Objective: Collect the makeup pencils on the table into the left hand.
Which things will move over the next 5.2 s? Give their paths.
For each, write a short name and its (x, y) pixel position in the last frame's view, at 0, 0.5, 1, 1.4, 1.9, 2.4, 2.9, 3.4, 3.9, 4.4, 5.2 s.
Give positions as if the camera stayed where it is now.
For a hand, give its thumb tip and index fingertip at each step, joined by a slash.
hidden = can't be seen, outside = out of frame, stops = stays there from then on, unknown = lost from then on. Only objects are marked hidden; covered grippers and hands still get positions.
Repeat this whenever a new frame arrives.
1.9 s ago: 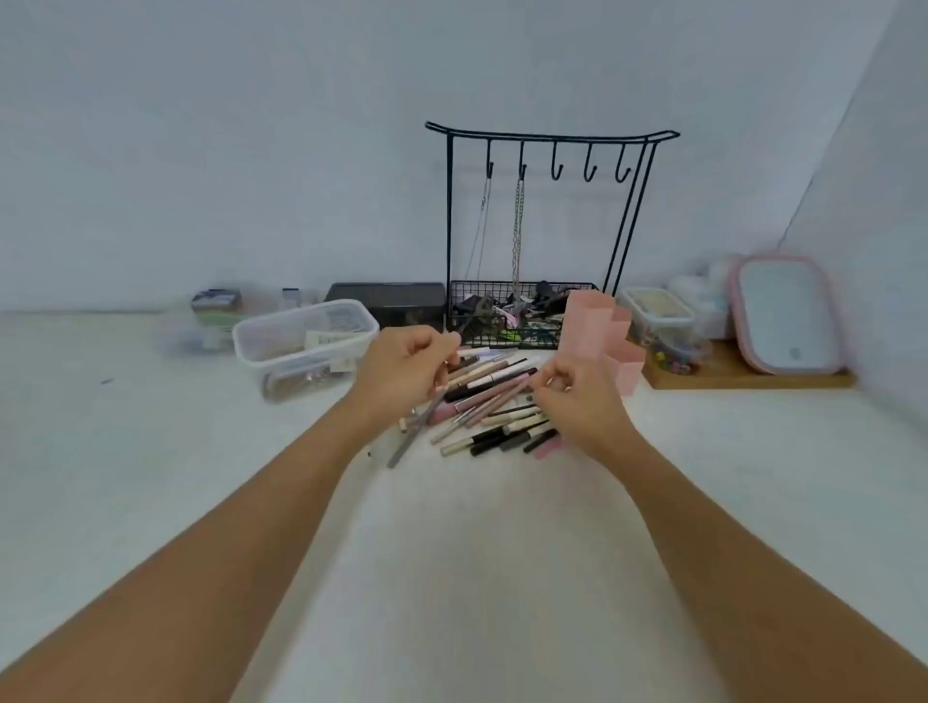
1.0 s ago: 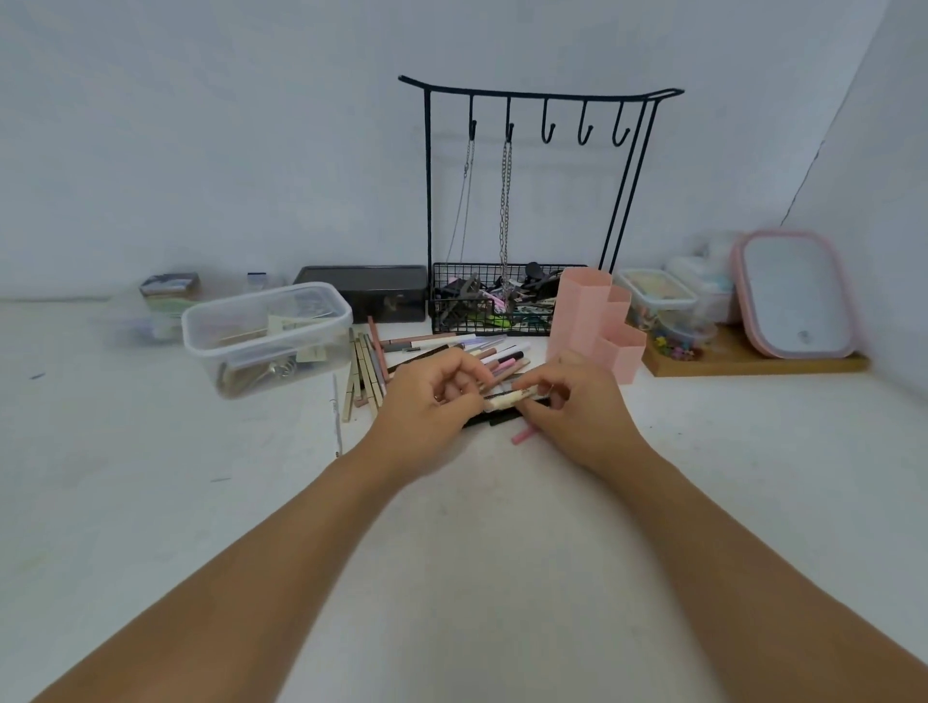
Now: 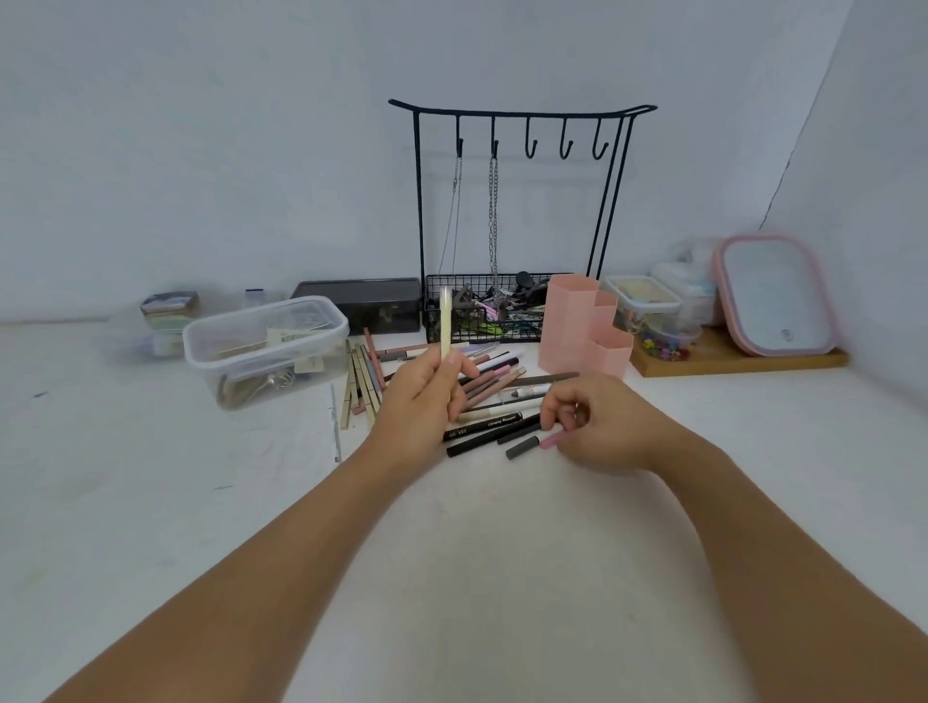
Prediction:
bunch of makeup pencils: hidden hidden hidden hidden (448, 339) (455, 334) (490, 354) (449, 331) (429, 337) (445, 339) (475, 349)
cream makeup pencil: (445, 344) (456, 360) (443, 333) (478, 343) hidden hidden hidden hidden hidden hidden hidden
white pencil with grey cap: (545, 439) (525, 422) (514, 391) (510, 349) hidden hidden hidden hidden hidden hidden hidden
silver pencil with pink cap: (530, 431) (530, 431) (530, 431) (530, 431) (565, 448) (525, 397) (510, 382) hidden hidden hidden hidden
dark green makeup pencil: hidden hidden hidden hidden (517, 426) (517, 426) (517, 426) (517, 426) (523, 422) (536, 351) (493, 342)
left hand: (448, 352)/(472, 375) (464, 360)/(478, 393) (453, 343)/(470, 363) (507, 392)/(496, 381) (463, 357)/(472, 368) (459, 342)/(480, 362) (498, 368)/(510, 393) (475, 341)/(460, 385) (458, 342)/(465, 377) (474, 344)/(468, 389) (507, 366)/(497, 421)
right hand: (563, 444)/(552, 434) (521, 432)/(511, 423) (513, 395)/(504, 391) (513, 347)/(509, 344) (577, 451)/(554, 443) (528, 398)/(525, 401) (529, 323)/(521, 330) (532, 401)/(532, 394) (531, 422)/(522, 414) (535, 341)/(525, 339) (494, 358)/(492, 355)

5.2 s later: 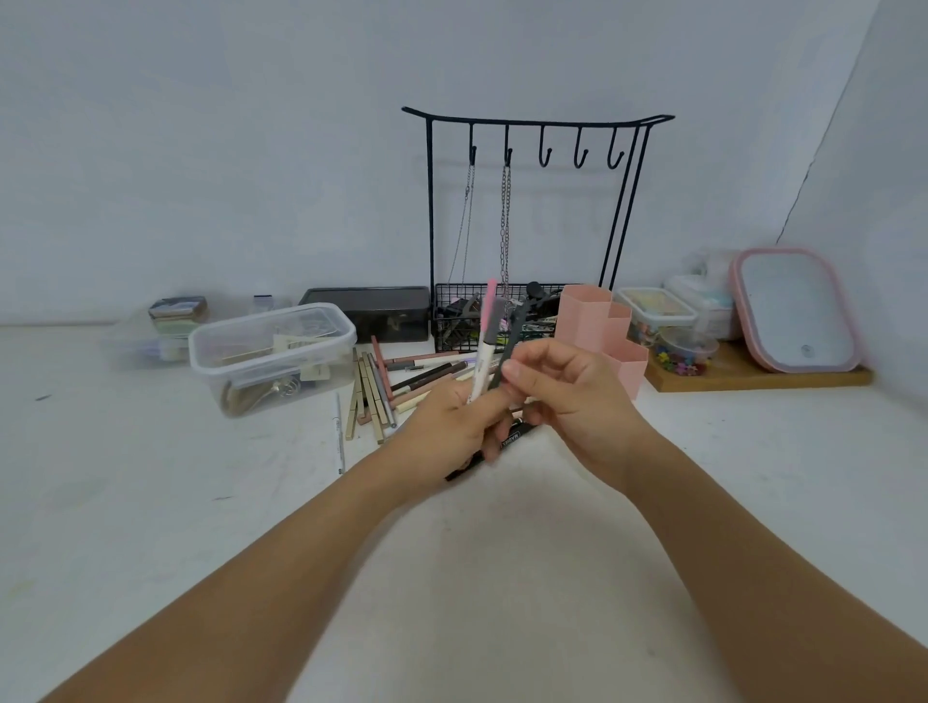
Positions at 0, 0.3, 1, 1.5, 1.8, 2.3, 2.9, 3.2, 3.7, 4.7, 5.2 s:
bunch of makeup pencils: (486, 359) (430, 338) (410, 334) (448, 353) (417, 338) (376, 335) (447, 355) (473, 365) (430, 345) (452, 359) (469, 362)
black makeup pencil: (481, 455) (497, 445) (511, 368) (469, 360) hidden hidden hidden hidden hidden hidden hidden
black pencil with gold cap: (486, 437) (486, 437) (486, 437) (486, 437) (486, 437) (470, 448) (495, 347) (474, 364) hidden hidden hidden
white pencil with beige ends: hidden (494, 422) (494, 422) (494, 422) (494, 422) (494, 422) (506, 421) (511, 421) (518, 420) (521, 364) (504, 355)
left hand: (519, 378)/(508, 435) (475, 352)/(454, 383) (454, 339)/(444, 379) (510, 375)/(499, 386) (454, 345)/(455, 383) (429, 336)/(414, 370) (521, 390)/(488, 388) (528, 444)/(517, 407) (481, 363)/(457, 386) (519, 386)/(490, 399) (508, 420)/(501, 414)
right hand: (506, 369)/(503, 366) (532, 434)/(521, 420) (524, 401)/(516, 403) (479, 402)/(470, 390) (484, 404)/(480, 387) (493, 440)/(484, 433) (488, 380)/(485, 377) (478, 400)/(474, 396) (528, 418)/(525, 414) (525, 354)/(518, 352) (526, 367)/(513, 361)

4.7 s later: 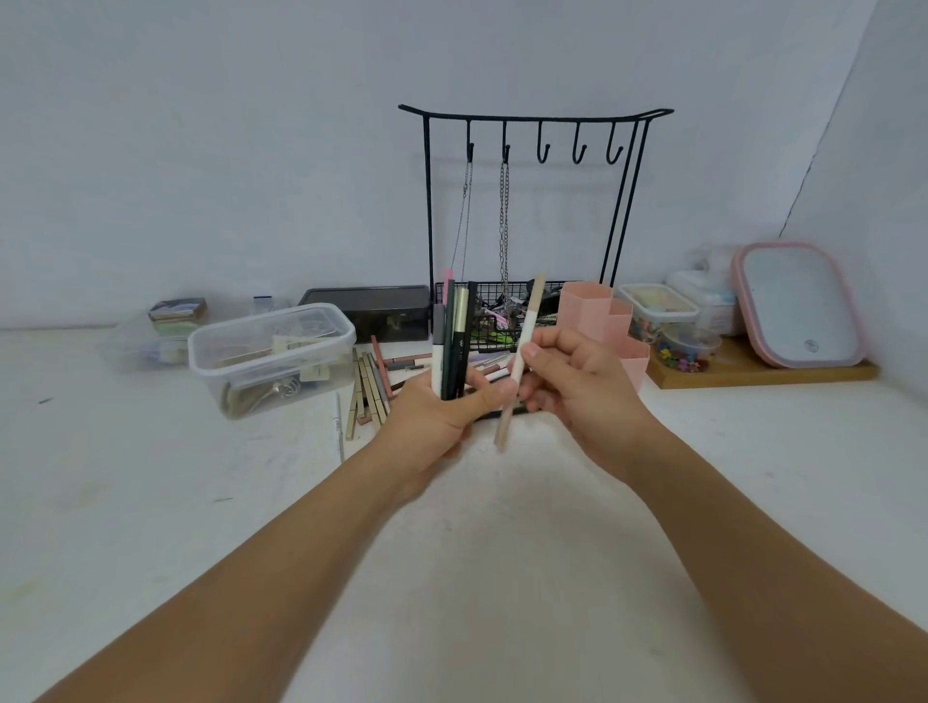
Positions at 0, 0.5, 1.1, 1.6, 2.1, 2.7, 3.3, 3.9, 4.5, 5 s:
bunch of makeup pencils: (451, 358) (469, 361) (419, 342) (450, 352) (458, 358) (462, 356) (436, 350) (447, 352) (458, 360) (441, 351)
white pencil with beige ends: (521, 362) (503, 353) hidden hidden hidden hidden hidden hidden hidden hidden
white Sweet Mint pencil: hidden hidden (546, 400) (531, 374) (532, 360) (480, 355) hidden hidden hidden hidden
rose-brown makeup pencil: hidden hidden (528, 446) (528, 446) (528, 446) (528, 446) (560, 446) (522, 359) (477, 349) hidden
left hand: (519, 385)/(490, 398) (508, 419)/(501, 413) (472, 346)/(450, 379) (497, 364)/(480, 392) (525, 403)/(509, 394) (510, 379)/(509, 390) (497, 358)/(485, 381) (498, 360)/(488, 392) (519, 426)/(501, 412) (491, 385)/(492, 393)
right hand: (525, 352)/(518, 351) (526, 365)/(513, 359) (552, 405)/(546, 398) (535, 383)/(528, 369) (536, 352)/(530, 345) (573, 393)/(555, 405) (577, 443)/(562, 422) (524, 378)/(516, 387) (487, 381)/(475, 386) (530, 386)/(525, 377)

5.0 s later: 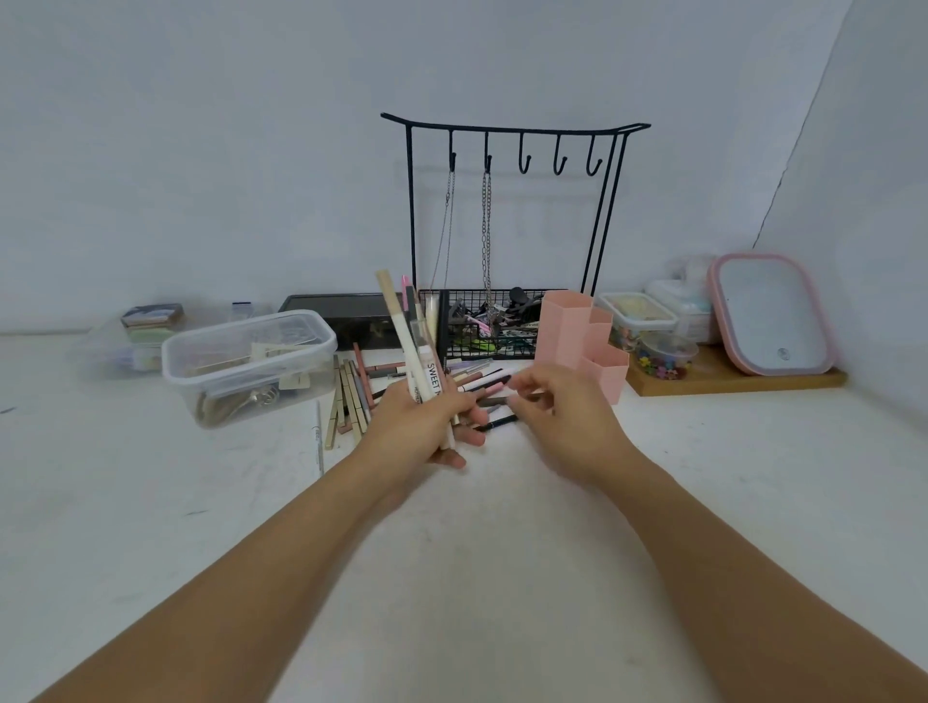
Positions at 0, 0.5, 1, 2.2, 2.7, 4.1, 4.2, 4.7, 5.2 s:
bunch of makeup pencils: (422, 359) (386, 353) (433, 371) (390, 347) (400, 358) (374, 336) (360, 331) (355, 335) (316, 330)
dark navy makeup pencil: (500, 422) (505, 429) (490, 369) hidden hidden hidden hidden hidden hidden
dark brown makeup pencil: (496, 401) (496, 401) hidden (523, 400) (458, 385) hidden hidden hidden hidden
grey pencil with rose-gold cap: hidden (454, 444) (454, 444) (454, 444) (454, 444) (454, 444) (454, 444) (455, 432) (440, 394)
left hand: (473, 393)/(474, 401) (440, 352)/(433, 384) (480, 372)/(482, 403) (440, 351)/(423, 387) (453, 372)/(443, 395) (433, 363)/(413, 380) (417, 363)/(398, 375) (408, 347)/(395, 359) (377, 324)/(375, 343)
right hand: (512, 394)/(506, 385) (524, 422)/(518, 423) (495, 368)/(492, 366) (549, 400)/(542, 402) (479, 403)/(473, 409) (503, 420)/(477, 390) (496, 426)/(472, 395) (497, 425)/(491, 428) (486, 420)/(479, 423)

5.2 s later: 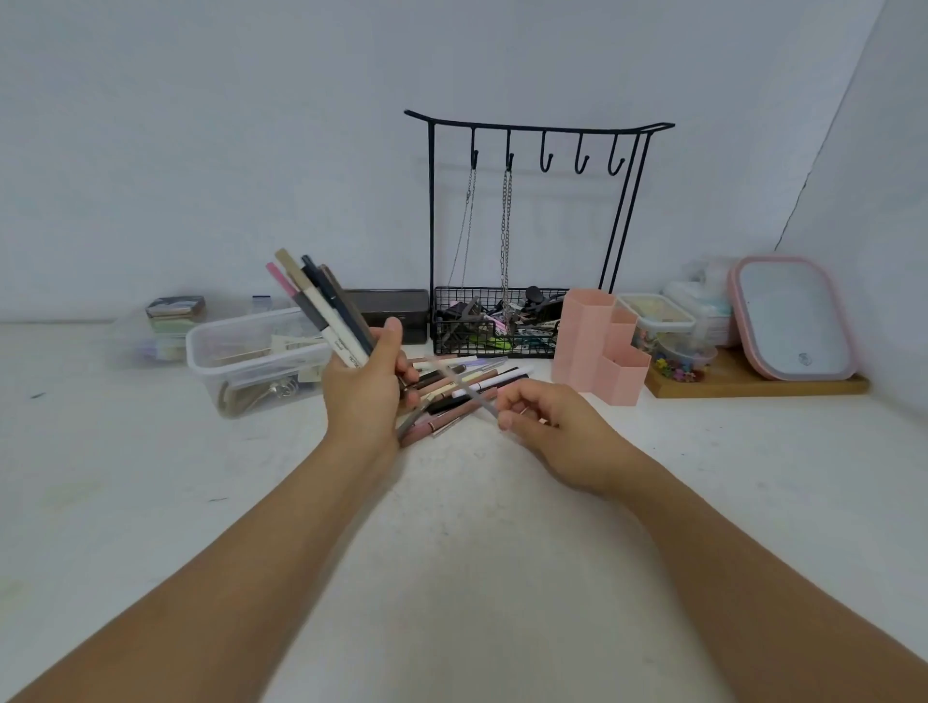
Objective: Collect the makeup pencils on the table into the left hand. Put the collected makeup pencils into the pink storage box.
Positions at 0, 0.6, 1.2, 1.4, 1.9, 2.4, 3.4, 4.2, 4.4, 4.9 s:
pink hexagonal storage box: (600, 346) (600, 346) (600, 346) (600, 346) (600, 346) (600, 346) (600, 346) (565, 386) (564, 386) (546, 376)
bunch of makeup pencils: (338, 323) (438, 349) (364, 326) (363, 323) (388, 332) (469, 367) (561, 382) (643, 387) (688, 305) (627, 287)
dusty pink makeup pencil: (445, 419) (446, 426) (446, 432) (464, 438) (495, 369) (494, 376) hidden hidden hidden hidden
left hand: (397, 319)/(394, 338) (492, 378)/(472, 400) (419, 332)/(432, 361) (420, 330)/(423, 370) (444, 334)/(435, 375) (517, 426)/(496, 414) (504, 432)/(502, 399) (506, 406)/(503, 380) (508, 407)/(507, 382) (510, 418)/(511, 385)
right hand: (503, 417)/(496, 420) (467, 413)/(468, 410) (474, 434)/(462, 417) (483, 428)/(474, 417) (506, 392)/(501, 398) (490, 392)/(483, 390) (538, 372)/(534, 384) (603, 380)/(600, 382) (661, 282)/(669, 285) (602, 265)/(609, 269)

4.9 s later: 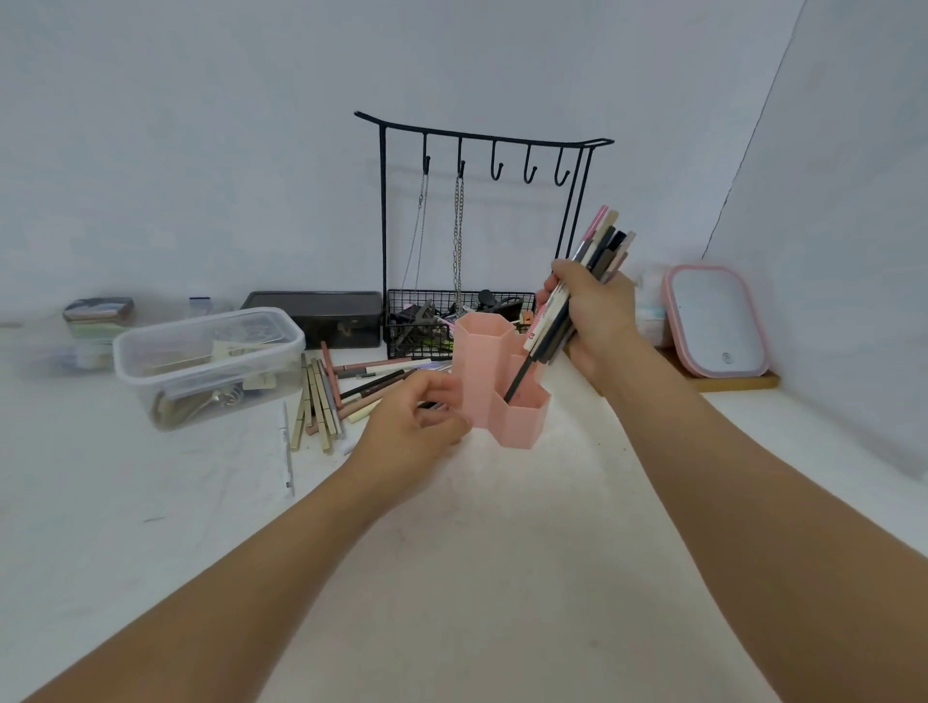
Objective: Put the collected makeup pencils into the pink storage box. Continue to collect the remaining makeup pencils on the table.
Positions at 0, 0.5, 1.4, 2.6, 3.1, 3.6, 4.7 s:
pink hexagonal storage box: (499, 380) (498, 381) (499, 382) (539, 360) stops
bunch of makeup pencils: (573, 294) (605, 281) (538, 310) (584, 323) stops
silver-grey makeup pencil: (354, 465) (354, 465) (354, 465) (354, 465) (354, 465) (352, 459) (368, 358)
white makeup pencil: (438, 388) (438, 388) (438, 388) (438, 388) (429, 398) (422, 407) (417, 354)
left hand: (464, 421)/(465, 389) (477, 430)/(482, 405) (480, 429)/(483, 403) (427, 407)/(422, 386) (363, 386)/(364, 382) (385, 433)/(355, 426) (374, 361)/(385, 355)
right hand: (549, 272)/(556, 277) (590, 252)/(599, 257) (512, 307)/(523, 315) (578, 295)/(622, 294) (424, 405)/(398, 377) (430, 406)/(425, 405) (420, 356)/(414, 337)

